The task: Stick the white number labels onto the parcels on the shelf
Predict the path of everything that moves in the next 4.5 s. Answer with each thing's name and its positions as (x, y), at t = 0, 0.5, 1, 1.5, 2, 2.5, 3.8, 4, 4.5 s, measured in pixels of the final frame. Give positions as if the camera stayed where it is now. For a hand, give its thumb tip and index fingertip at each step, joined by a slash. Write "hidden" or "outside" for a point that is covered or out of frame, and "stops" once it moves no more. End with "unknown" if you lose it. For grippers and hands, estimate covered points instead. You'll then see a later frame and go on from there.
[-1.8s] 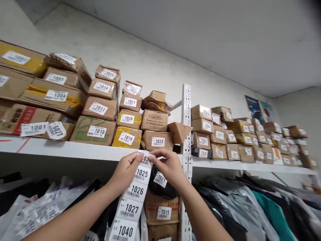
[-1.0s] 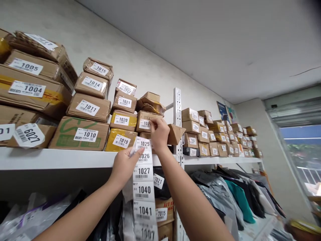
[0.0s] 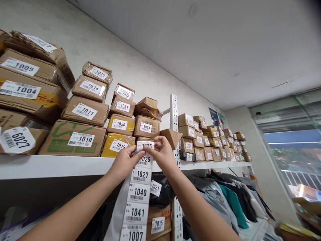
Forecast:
strip of white number labels: (138, 194) (134, 183) (132, 185) (124, 185) (124, 185) (124, 182) (139, 175) (139, 175) (137, 179)
white number label 1025: (146, 146) (142, 128) (151, 112) stops
white number label 1026: (144, 160) (141, 139) (139, 144) (133, 150) (133, 151) (135, 140) (152, 102) stops
left hand: (148, 151)/(146, 150) (143, 127)/(139, 131) (142, 142)/(140, 145) (136, 148)/(134, 153) (136, 149)/(133, 155) (138, 137)/(138, 136) (141, 149)/(126, 157) stops
right hand: (143, 147)/(152, 141) (144, 128)/(145, 127) (156, 109)/(154, 109) (155, 113)/(154, 112) (152, 115)/(152, 114) (141, 135)/(140, 134) (155, 100)/(155, 99) (154, 102)/(154, 100) (159, 102)/(156, 97)

